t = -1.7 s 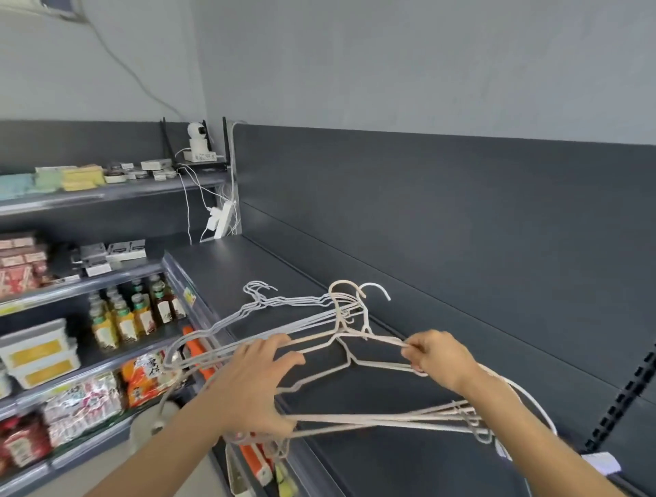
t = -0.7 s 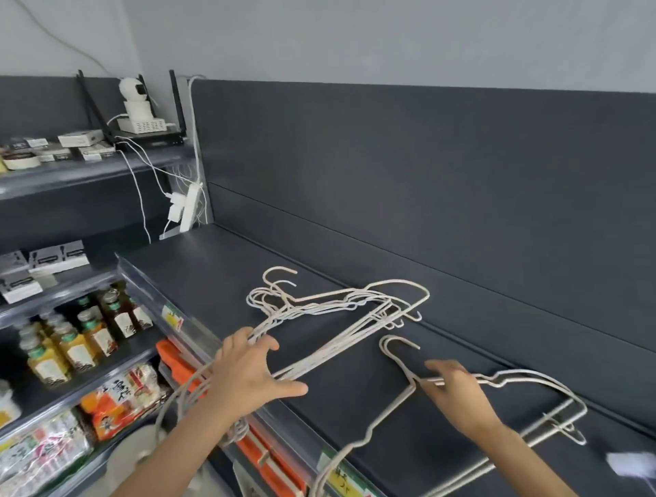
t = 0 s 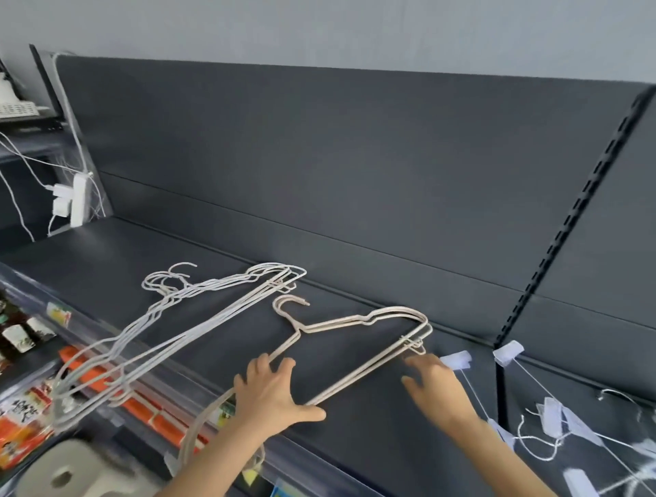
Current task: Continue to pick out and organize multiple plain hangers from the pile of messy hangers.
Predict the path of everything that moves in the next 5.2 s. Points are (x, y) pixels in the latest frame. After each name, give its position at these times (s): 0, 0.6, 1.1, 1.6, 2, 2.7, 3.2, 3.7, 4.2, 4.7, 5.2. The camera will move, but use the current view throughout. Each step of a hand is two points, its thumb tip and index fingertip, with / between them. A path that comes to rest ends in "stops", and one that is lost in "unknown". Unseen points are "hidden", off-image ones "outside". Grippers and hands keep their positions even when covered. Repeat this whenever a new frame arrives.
left hand: (326, 410)/(292, 359) (403, 419)/(400, 398) outside/(595, 470) outside outside outside outside outside outside outside outside
right hand: (405, 373)/(402, 360) (483, 440)/(489, 419) outside outside outside outside outside outside outside outside outside

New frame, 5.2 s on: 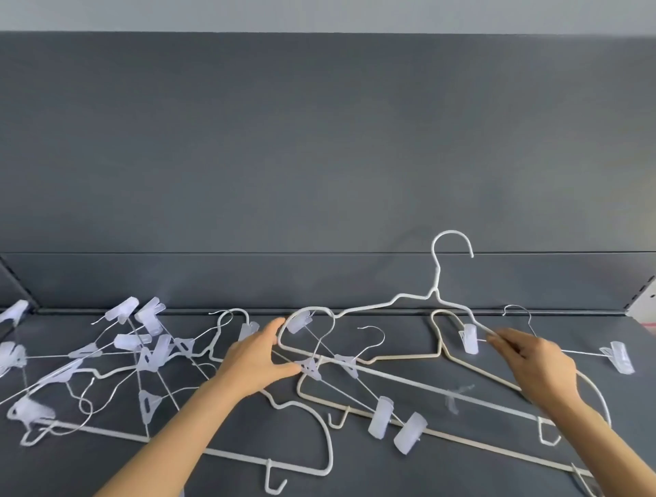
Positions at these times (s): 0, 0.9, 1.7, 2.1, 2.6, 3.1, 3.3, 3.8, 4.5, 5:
white plain hanger: (436, 348) (416, 341) (398, 338) (395, 331) (403, 324) (436, 320) (464, 329) (463, 383) (488, 356) (500, 352)
beige plain hanger: (443, 395) (443, 395) (443, 395) (443, 395) (443, 395) (443, 395) (443, 395) (443, 395) (483, 372) (490, 369)
wire hanger with two clips: (311, 369) (311, 351) (296, 343) (302, 338) (295, 337) (254, 358) (228, 370) (241, 366) stops
wire hanger with two clips: (348, 369) (348, 369) (348, 369) (348, 369) (348, 369) (348, 369) (348, 369) (348, 369) (379, 342) (380, 344)
left hand: (305, 361)/(285, 316) (312, 313)/(316, 322) (289, 307)/(296, 315) (292, 301)/(302, 304) (287, 302)/(298, 303) (261, 326)/(270, 328) (236, 343)/(247, 344) (366, 375)/(373, 378) (308, 327)/(311, 315) (325, 288)/(326, 293)
right hand: (489, 331)/(493, 346) (471, 335)/(464, 342) (451, 338)/(447, 347) (453, 333)/(446, 336) (457, 336)/(451, 344) (498, 327)/(492, 332) (527, 334)/(517, 338) (510, 383)/(511, 389) (555, 361)/(560, 368) (566, 358)/(557, 354)

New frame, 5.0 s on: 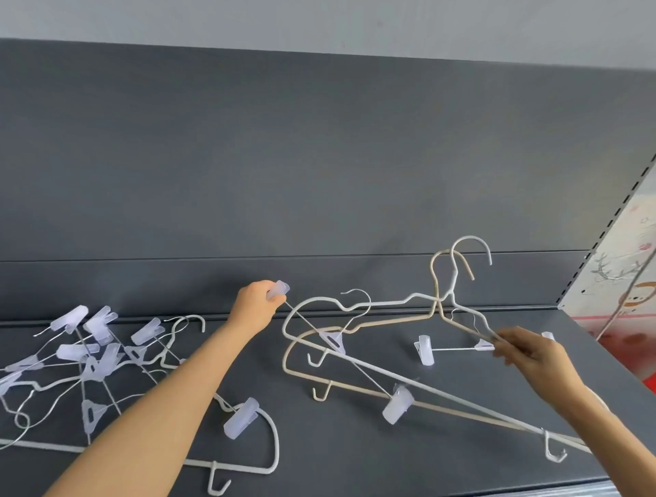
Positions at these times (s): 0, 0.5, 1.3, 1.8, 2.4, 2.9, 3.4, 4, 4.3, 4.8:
white plain hanger: (436, 343) (424, 344) (415, 346) (415, 367) (412, 387) (431, 363) (348, 343) (242, 351) (174, 365) (127, 377)
beige plain hanger: (430, 361) (408, 389) (408, 389) (408, 389) (412, 392) (427, 371) (344, 354) (236, 359) (166, 373) (120, 381)
wire hanger with two clips: (333, 343) (282, 332) (210, 347) (214, 343) stops
left hand: (278, 290)/(280, 295) (213, 303)/(209, 316) (127, 338)/(120, 357) (264, 310)/(262, 298) (349, 349)/(346, 360) (354, 324)/(354, 332) (264, 311)/(268, 315) (114, 362)/(111, 352) (146, 335)/(147, 296) (122, 322)/(129, 329)
right hand: (494, 346)/(484, 342) (469, 343)/(467, 348) (460, 347)/(451, 350) (468, 366)/(463, 374) (457, 375)/(455, 376) (474, 346)/(471, 350) (399, 327)/(395, 337) (289, 344)/(284, 355) (233, 346)/(227, 360) (233, 347)/(247, 352)

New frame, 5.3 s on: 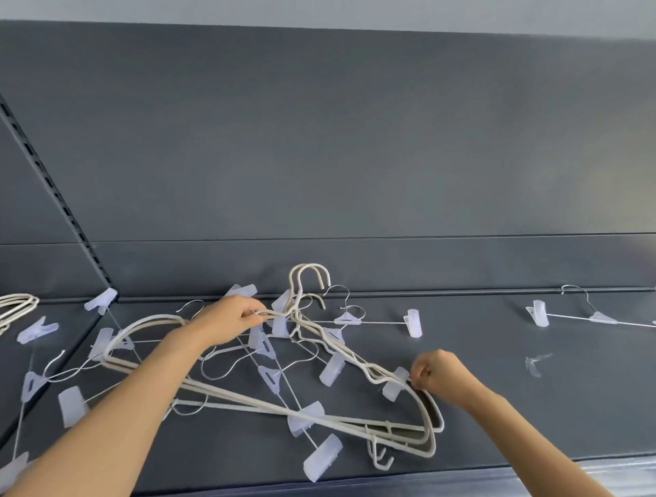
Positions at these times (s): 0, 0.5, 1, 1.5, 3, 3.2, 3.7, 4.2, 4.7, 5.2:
white plain hanger: (282, 364) (291, 361) (301, 363) (303, 359) (276, 370) (277, 369) (275, 370) (277, 363) (285, 362) (298, 367)
beige plain hanger: (279, 364) (291, 359) (301, 360) (303, 356) (279, 364) (281, 363) (278, 362) (279, 359) (285, 358) (298, 362)
white plain hanger: (297, 374) (317, 360) (324, 359) (325, 359) (347, 368) (343, 368) (345, 369) (356, 369) (356, 365) (341, 365)
wire hanger with two clips: (271, 379) (271, 379) (284, 368) (285, 361) (287, 357) stops
left hand: (263, 314)/(265, 326) (272, 313)/(273, 325) (290, 311)/(284, 299) (296, 304)/(286, 311) (277, 307)/(288, 290) (335, 337)/(358, 313) (332, 369)/(352, 335) (327, 338)/(325, 332) (339, 334)/(338, 329) (350, 336)/(348, 332)
right hand: (417, 378)/(416, 384) (434, 352)/(431, 360) (440, 347)/(436, 354) (441, 349)/(436, 348) (449, 359)/(444, 355) (427, 352)/(422, 349) (416, 356)/(412, 352) (437, 355)/(432, 360) (432, 354)/(424, 356) (422, 353)/(413, 356)

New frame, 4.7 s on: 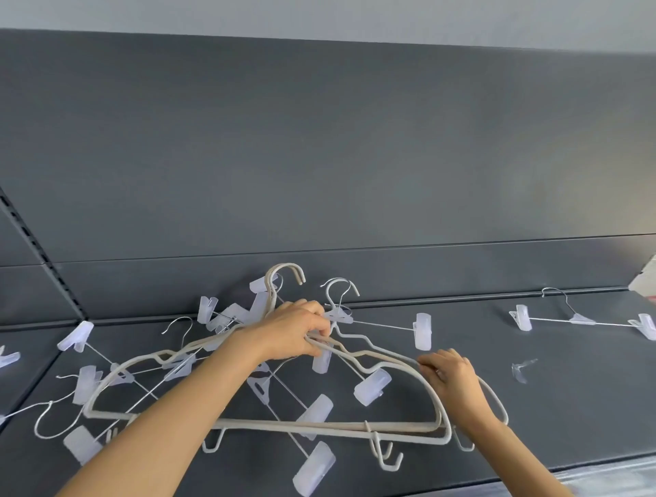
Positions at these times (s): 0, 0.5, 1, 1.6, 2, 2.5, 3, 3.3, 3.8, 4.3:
white plain hanger: (269, 384) (283, 388) (244, 384) (252, 369) (240, 367) (241, 382) (258, 409) stops
beige plain hanger: (269, 380) (283, 383) (244, 380) (250, 366) (238, 364) (240, 378) (255, 400) stops
white plain hanger: (343, 381) (328, 382) (396, 375) (411, 378) (407, 381) (410, 389) (410, 392) (407, 389) (402, 390) (400, 388)
left hand: (325, 350)/(323, 345) (336, 352)/(334, 348) (305, 354)/(301, 351) (303, 333)/(291, 333) (288, 321)/(282, 326) (290, 342)/(308, 319) (229, 391)/(236, 371) (229, 404)/(230, 375) (234, 401)/(219, 396) (226, 389)/(236, 396)
right hand: (420, 366)/(413, 368) (410, 366)/(401, 369) (479, 373)/(473, 371) (498, 381)/(491, 380) (492, 386)/(484, 384) (492, 394)/(486, 395) (489, 398)/(477, 401) (483, 391)/(478, 376) (481, 396)/(475, 397) (479, 396)/(473, 398)

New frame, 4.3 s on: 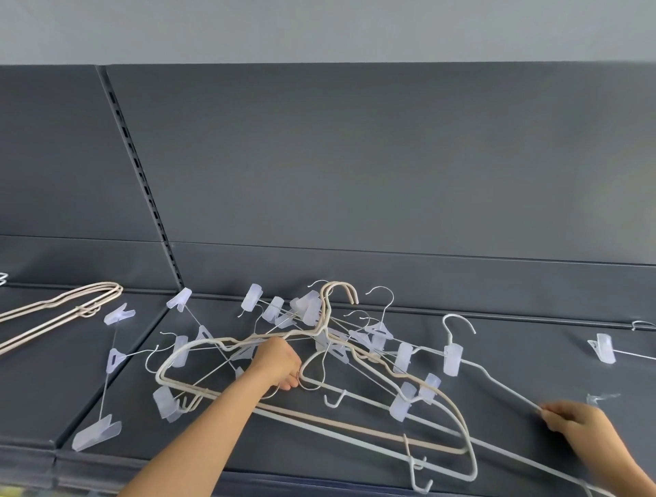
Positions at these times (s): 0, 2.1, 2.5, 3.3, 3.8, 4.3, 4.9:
white plain hanger: (316, 383) (316, 383) (342, 396) (360, 384) (357, 379) (346, 371) (345, 373)
beige plain hanger: (320, 375) (320, 375) (367, 389) (374, 380) (367, 375) (358, 370) (355, 371)
white plain hanger: (456, 397) (512, 403) (511, 400) (509, 405) (507, 421) (494, 426) (472, 426)
wire hanger with two clips: (336, 351) (355, 344) hidden hidden hidden hidden hidden
left hand: (292, 365)/(300, 372) (289, 341)/(289, 349) (377, 369)/(399, 349) (396, 365)/(411, 359) (395, 356)/(408, 353) (391, 343)/(409, 331) (397, 345)/(403, 330)
right hand: (545, 421)/(538, 419) (613, 422)/(611, 421) (603, 418)/(597, 416) (600, 413)/(588, 409) (603, 428)/(589, 423) (589, 420)/(590, 421) (569, 419)/(558, 418)

